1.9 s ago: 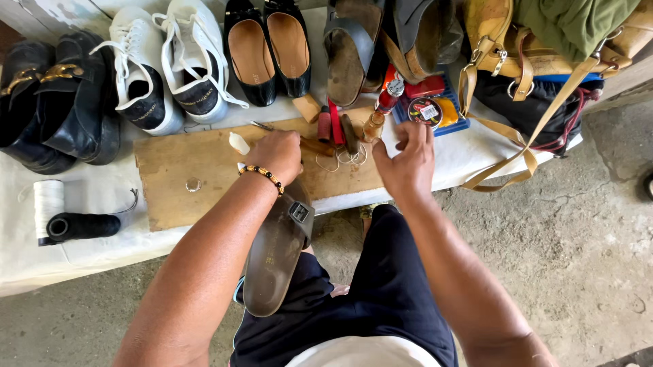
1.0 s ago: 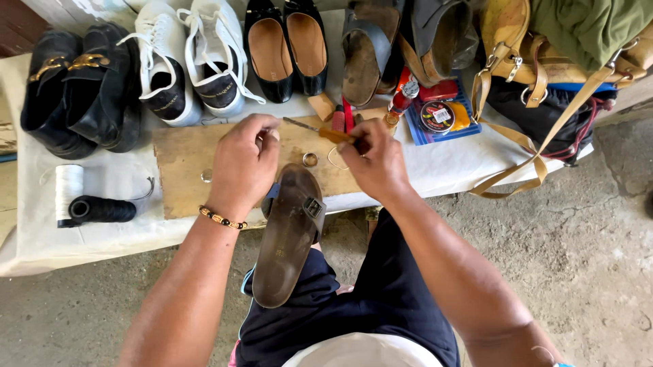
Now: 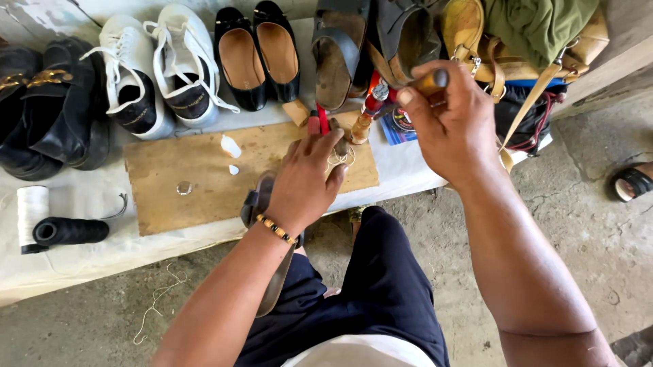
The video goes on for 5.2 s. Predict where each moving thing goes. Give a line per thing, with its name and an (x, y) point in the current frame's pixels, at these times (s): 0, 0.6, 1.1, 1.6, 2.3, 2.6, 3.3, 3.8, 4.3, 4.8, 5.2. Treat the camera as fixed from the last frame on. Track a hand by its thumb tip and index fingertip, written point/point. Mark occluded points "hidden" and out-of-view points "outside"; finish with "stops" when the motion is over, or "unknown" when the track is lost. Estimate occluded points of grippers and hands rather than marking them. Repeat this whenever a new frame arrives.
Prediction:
brown sandal with black buckle strap: (273, 245) (273, 245) (273, 245) (273, 245) (272, 244) (264, 232) (266, 251) (266, 257) (262, 272) (266, 274) (268, 273)
screwdriver with amber handle: (416, 90) (374, 103) (399, 113) (417, 119) (416, 129) (399, 180) (363, 228) (388, 228) (375, 235) (338, 238) (338, 240)
left hand: (342, 168)/(340, 131) (365, 135)/(360, 120) (364, 137)/(358, 118) (293, 203)/(281, 182) (248, 205)/(248, 204) (233, 203)/(238, 194) (270, 210)/(268, 214) (258, 246)/(281, 219) (283, 217)/(261, 246) (289, 219)/(275, 255) (291, 225)/(275, 258)
right hand: (404, 91)/(419, 74) (371, 109)/(373, 95) (399, 113)/(409, 99) (431, 117)/(438, 107) (465, 128)/(456, 122) (430, 199)/(425, 178) (394, 227)/(377, 221) (410, 235)/(394, 216) (395, 244)/(380, 222) (346, 242)/(340, 229) (347, 244)/(340, 234)

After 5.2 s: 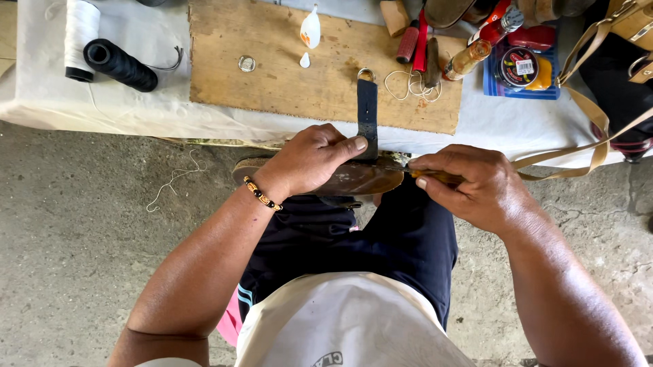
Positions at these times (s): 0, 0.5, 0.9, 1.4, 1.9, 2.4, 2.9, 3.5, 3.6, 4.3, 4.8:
screwdriver with amber handle: (408, 170) (409, 177) (420, 171) (441, 177) (416, 174) (438, 176) (431, 171) (432, 175) (431, 177) (432, 179) (439, 189)
right hand: (417, 178)/(413, 164) (422, 184)/(416, 173) (433, 184)/(424, 164) (453, 188)/(447, 170) (424, 180)/(413, 164) (452, 190)/(433, 173) (446, 185)/(436, 167) (454, 185)/(439, 178) (451, 189)/(440, 180) (450, 189)/(436, 177) (460, 205)/(444, 194)

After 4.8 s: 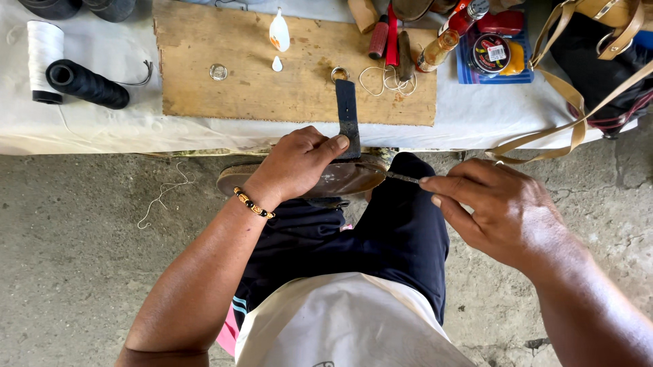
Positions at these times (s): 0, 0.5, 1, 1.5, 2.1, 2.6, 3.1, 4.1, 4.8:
screwdriver with amber handle: (418, 181) (394, 182) (385, 180) (367, 183) (448, 194) (545, 38) (458, 30) (628, 20) (426, 171)
left hand: (345, 138)/(316, 165) (350, 142)/(313, 166) (351, 145)/(316, 168) (349, 145)/(311, 164) (349, 142)/(306, 157) (345, 142)/(320, 164) (341, 142)/(317, 164) (339, 139)/(317, 161) (335, 121)/(305, 147)
right hand: (440, 196)/(424, 186) (416, 195)/(401, 184) (406, 191)/(391, 180) (392, 198)/(372, 182) (453, 208)/(447, 178) (555, 42)/(556, 32) (474, 32)/(468, 31) (584, 35)/(612, 15) (448, 181)/(430, 161)

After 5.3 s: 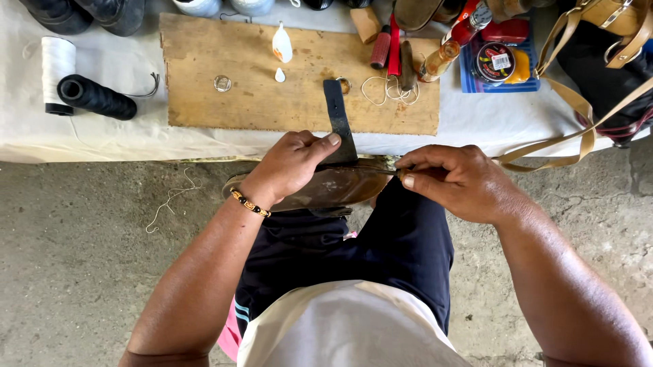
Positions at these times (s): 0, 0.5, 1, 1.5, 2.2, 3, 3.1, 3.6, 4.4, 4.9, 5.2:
screwdriver with amber handle: (396, 172) (392, 171) (389, 170) (404, 171) (395, 169) (427, 174) (423, 171) (424, 157) (579, 8) (493, 14) (482, 18)
left hand: (332, 136)/(325, 164) (336, 133)/(317, 167) (337, 135)/(318, 168) (336, 136)/(315, 167) (345, 141)/(311, 164) (341, 139)/(311, 163) (341, 140)/(312, 163) (341, 142)/(312, 165) (338, 141)/(308, 161) (334, 140)/(304, 162) (331, 139)/(310, 161)
right hand: (403, 179)/(400, 164) (396, 179)/(395, 162) (392, 178)/(389, 162) (413, 180)/(408, 166) (405, 174)/(399, 164) (434, 193)/(426, 169) (430, 185)/(420, 162) (428, 167)/(428, 148) outside (487, 10)/outside (469, 25)/outside

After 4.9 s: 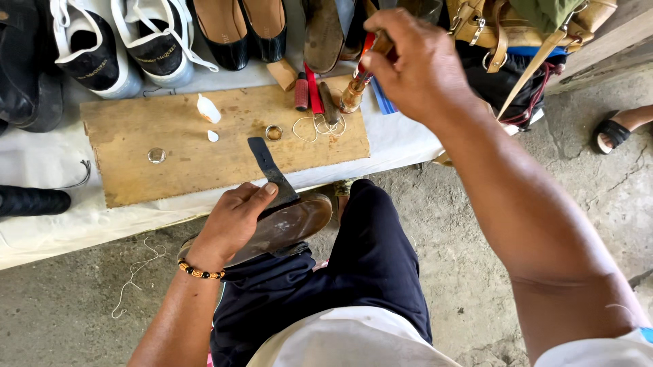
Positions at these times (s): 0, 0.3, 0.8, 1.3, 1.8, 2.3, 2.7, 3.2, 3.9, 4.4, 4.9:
screwdriver with amber handle: (373, 56) (369, 58) (448, 45) (443, 108) (370, 196) (358, 192) (360, 189) (336, 193) (365, 182) (328, 196) (348, 191)
left hand: (273, 185)/(249, 211) (270, 185)/(256, 209) (277, 182)/(253, 208) (279, 175)/(280, 190) (280, 181)/(281, 203) (281, 182)/(261, 209) (281, 182)/(258, 211) (280, 183)/(283, 201) (285, 185)/(266, 212) (282, 182)/(283, 206) (281, 182)/(283, 204)
right hand: (368, 53)/(370, 26) (360, 65)/(362, 35) (478, 29)/(503, 4) (476, 122)/(465, 100) (382, 198)/(375, 184) (366, 194)/(362, 185) (365, 190)/(362, 180) (341, 190)/(340, 183) (371, 180)/(367, 174) (334, 194)/(333, 186) (351, 193)/(350, 183)

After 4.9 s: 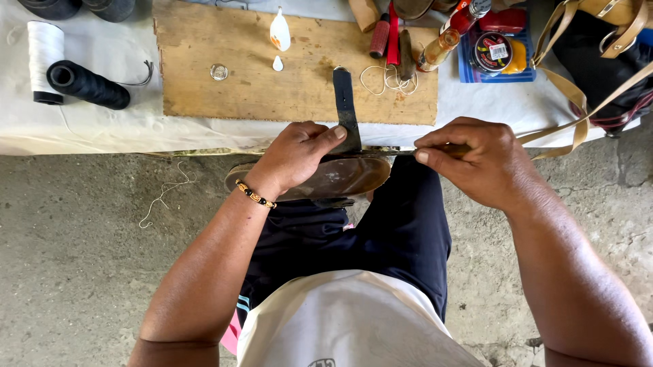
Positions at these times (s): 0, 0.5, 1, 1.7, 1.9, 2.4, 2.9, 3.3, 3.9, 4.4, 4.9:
brown sandal with black buckle strap: (312, 178) (315, 183) (315, 178) (315, 179) (315, 178) (314, 178) (302, 169) (329, 135) (388, 151) (377, 145) (353, 125)
screwdriver with amber handle: (413, 153) (413, 153) (385, 152) (431, 149) (432, 149) (485, 135) (417, 155) (400, 162) (445, 125) (412, 119) (498, 85)
left hand: (339, 130)/(333, 154) (345, 133)/(328, 159) (344, 128)/(336, 155) (344, 131)/(317, 154) (344, 133)/(325, 157) (340, 129)/(324, 156) (310, 126)/(308, 134) (270, 102)/(287, 102) (364, 153)/(364, 128) (387, 101)/(373, 103) (336, 109)/(327, 94)
right hand: (416, 155)/(418, 145) (417, 151)/(415, 145) (391, 151)/(389, 142) (438, 141)/(435, 137) (438, 137)/(436, 142) (500, 129)/(496, 122) (420, 164)/(406, 163) (359, 190)/(384, 179) (420, 148)/(447, 141) (400, 141)/(417, 125) (508, 98)/(511, 81)

